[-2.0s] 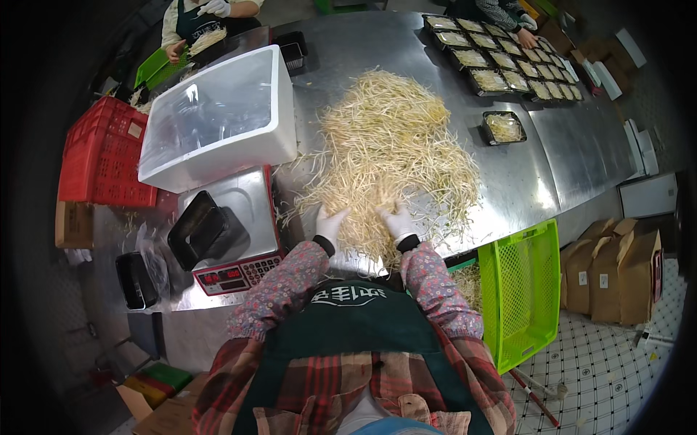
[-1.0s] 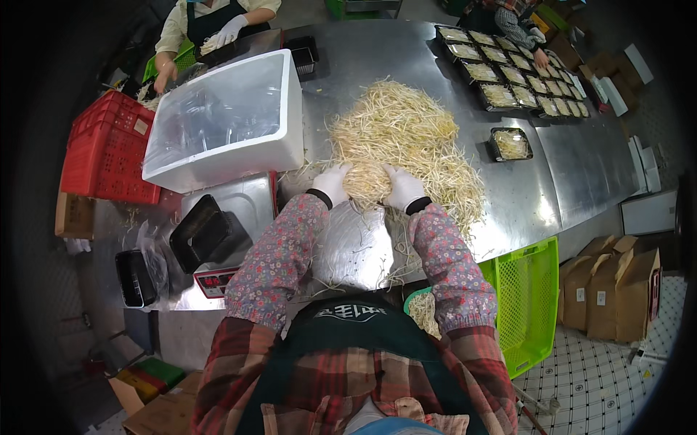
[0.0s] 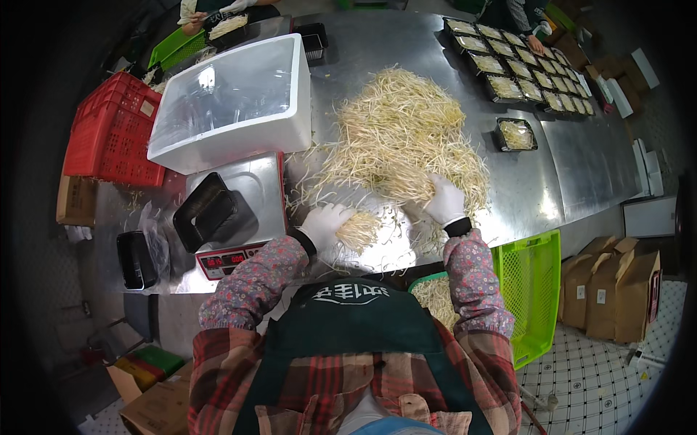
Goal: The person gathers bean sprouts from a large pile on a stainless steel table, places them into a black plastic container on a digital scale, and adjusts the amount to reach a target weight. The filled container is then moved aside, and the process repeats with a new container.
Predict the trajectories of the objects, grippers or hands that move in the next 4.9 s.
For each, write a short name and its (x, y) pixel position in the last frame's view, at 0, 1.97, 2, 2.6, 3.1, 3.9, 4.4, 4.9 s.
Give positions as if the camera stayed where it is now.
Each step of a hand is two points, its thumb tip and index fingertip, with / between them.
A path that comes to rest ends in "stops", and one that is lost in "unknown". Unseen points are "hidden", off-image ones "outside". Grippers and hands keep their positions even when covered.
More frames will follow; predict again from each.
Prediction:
black plastic tray: (207, 212) (207, 212) (207, 212) (207, 212) (255, 175) (251, 196) (236, 207) (240, 197)
bunch of bean sprouts: (357, 229) (356, 223) (355, 223) (360, 194) (356, 177) (255, 190) (243, 203) (245, 200)
left hand: (339, 232)/(354, 210) (349, 224)/(352, 223) (349, 225)/(353, 222) (187, 234)/(172, 236) (246, 170)/(234, 160) (240, 210)/(218, 189) (217, 214)/(199, 196) (248, 207)/(238, 186)
right hand: (414, 196)/(424, 173) (357, 249)/(367, 193) (357, 249)/(366, 194) (373, 214)/(382, 170) (364, 199)/(380, 160) (249, 216)/(234, 190) (276, 170)/(263, 138) (249, 206)/(246, 183)

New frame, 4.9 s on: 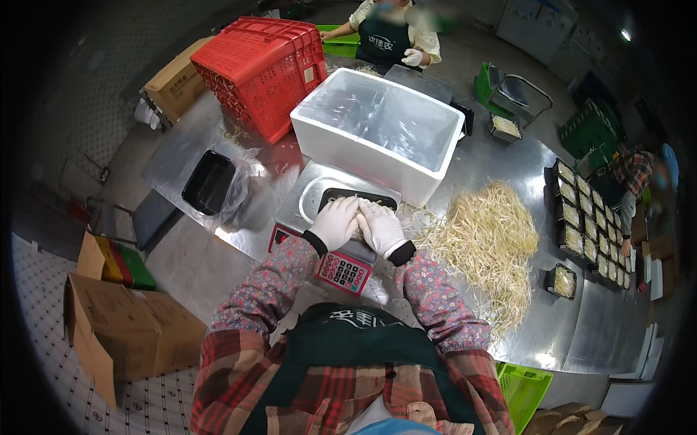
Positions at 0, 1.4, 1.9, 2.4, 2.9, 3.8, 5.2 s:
left hand: (356, 222)/(358, 200) (306, 223)/(304, 217) (295, 196)/(295, 185) (356, 242)/(350, 194) (363, 231)/(366, 198) (289, 197)/(295, 188) (312, 227)/(322, 220)
right hand: (356, 222)/(362, 202) (440, 236)/(442, 234) (399, 198)/(398, 194) (384, 203)/(388, 190) (353, 219)/(370, 189) (455, 115)/(456, 102) (379, 206)/(375, 200)

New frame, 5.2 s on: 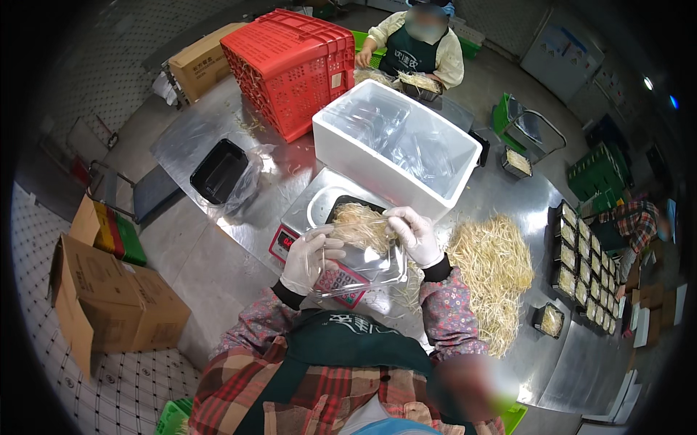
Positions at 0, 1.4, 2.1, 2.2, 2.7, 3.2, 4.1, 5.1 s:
black plastic tray: (360, 226) (364, 230) (362, 227) (362, 226) (363, 221) (359, 228) (442, 278) (564, 321)
black plastic tray: (219, 172) (219, 172) (219, 172) (219, 172) (219, 172) (219, 172) (298, 204) (320, 205)
clear plastic lid: (357, 259) (364, 228) (362, 226) (362, 226) (363, 220) (359, 227) (444, 278) (565, 321)
bunch of bean sprouts: (362, 226) (363, 230) (362, 227) (362, 226) (360, 224) (357, 228) (442, 278) (565, 321)
left hand: (320, 234)/(331, 229) (344, 203)/(345, 201) (328, 237)/(326, 237) (327, 235)/(324, 235) (356, 243)/(363, 254) (357, 247)/(356, 262) (284, 221)/(282, 216) (378, 261)/(386, 256)
right hand: (390, 225)/(387, 218) (397, 216)/(398, 221) (391, 255)/(397, 253) (390, 252)/(397, 253) (340, 206)/(350, 186) (358, 196)/(363, 191) (457, 295)/(455, 293) (545, 334)/(544, 339)

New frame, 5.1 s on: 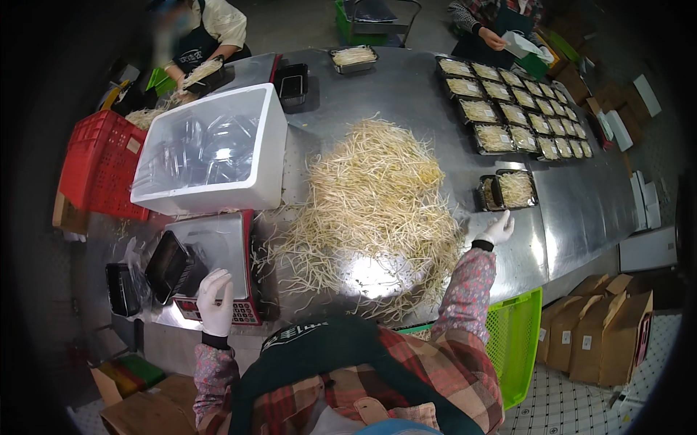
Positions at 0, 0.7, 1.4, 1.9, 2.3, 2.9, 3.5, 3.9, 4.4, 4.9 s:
bunch of bean sprouts: hidden (361, 176) (354, 169) (387, 139) (309, 272) (374, 218) (329, 265) (324, 270) (325, 267) (313, 273)
left hand: (228, 285)/(228, 278) (264, 301)/(263, 294) (269, 306)/(269, 300) (273, 303)/(274, 298) (271, 306)/(272, 300) (290, 266)/(300, 259) (313, 291)/(317, 268) (300, 300)/(299, 277) (291, 296)/(288, 275) (283, 293)/(271, 268)
right hand: (505, 211)/(510, 215) (349, 220)/(353, 170) (352, 200)/(350, 166) (388, 165)/(394, 129) (327, 279)/(323, 260) (361, 243)/(400, 206) (347, 266)/(349, 245) (349, 261)/(353, 240) (368, 272)/(373, 255) (337, 286)/(341, 265)

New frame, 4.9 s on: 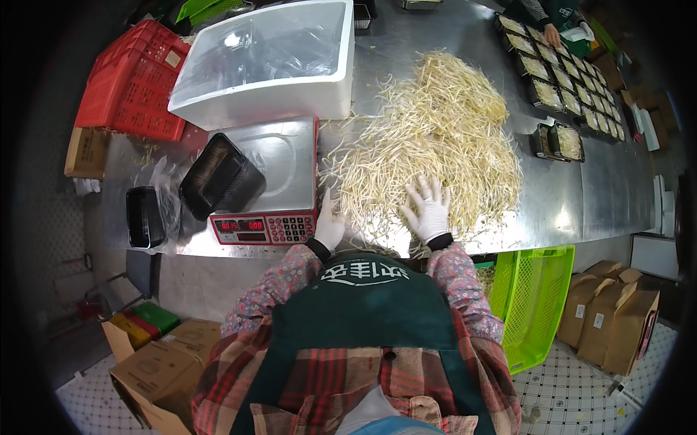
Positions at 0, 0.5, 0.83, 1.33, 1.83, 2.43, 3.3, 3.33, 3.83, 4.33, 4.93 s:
bunch of bean sprouts: (376, 194) (379, 191) (380, 190) (369, 194) (388, 198) (383, 201) (380, 198) (380, 198) (379, 199) (395, 197) (407, 182)
left hand: (338, 215)/(327, 188) (344, 202)/(336, 187) (343, 200)/(334, 187) (341, 201)/(333, 187) (341, 202)/(332, 188) (341, 201)/(331, 188) (340, 201)/(331, 188) (339, 201)/(331, 188) (339, 201)/(331, 187) (358, 190)/(339, 180) (398, 179)/(398, 163)
right hand: (402, 208)/(408, 186) (402, 198)/(415, 175) (399, 187)/(414, 166) (380, 203)/(395, 178) (446, 189)/(457, 175) (440, 191)/(441, 177) (415, 209)/(418, 184) (426, 203)/(429, 181) (465, 193)/(473, 186) (438, 191)/(457, 173) (421, 183)/(433, 161)

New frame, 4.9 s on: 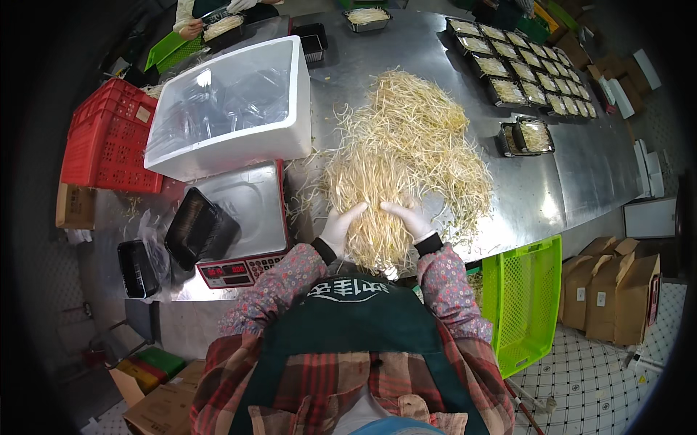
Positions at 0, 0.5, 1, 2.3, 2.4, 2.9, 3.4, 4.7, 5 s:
bunch of bean sprouts: (372, 212) (366, 216) (360, 212) (350, 180) (351, 205) (368, 218) (372, 221) (347, 214) (351, 203)
left hand: (362, 210)/(362, 194) (355, 204)/(350, 201) (343, 258)/(342, 242) (329, 197)/(325, 175) (333, 217)/(335, 195) (352, 252)/(350, 208) (355, 227)/(352, 208) (329, 248)/(330, 236) (187, 257)/(172, 255)
right hand: (385, 211)/(396, 186) (379, 205)/(395, 185) (381, 213)/(401, 173) (396, 199)/(398, 174) (408, 188)/(413, 155) (396, 241)/(411, 188) (396, 226)/(398, 212) (361, 234)/(358, 189) (368, 220)/(369, 178)

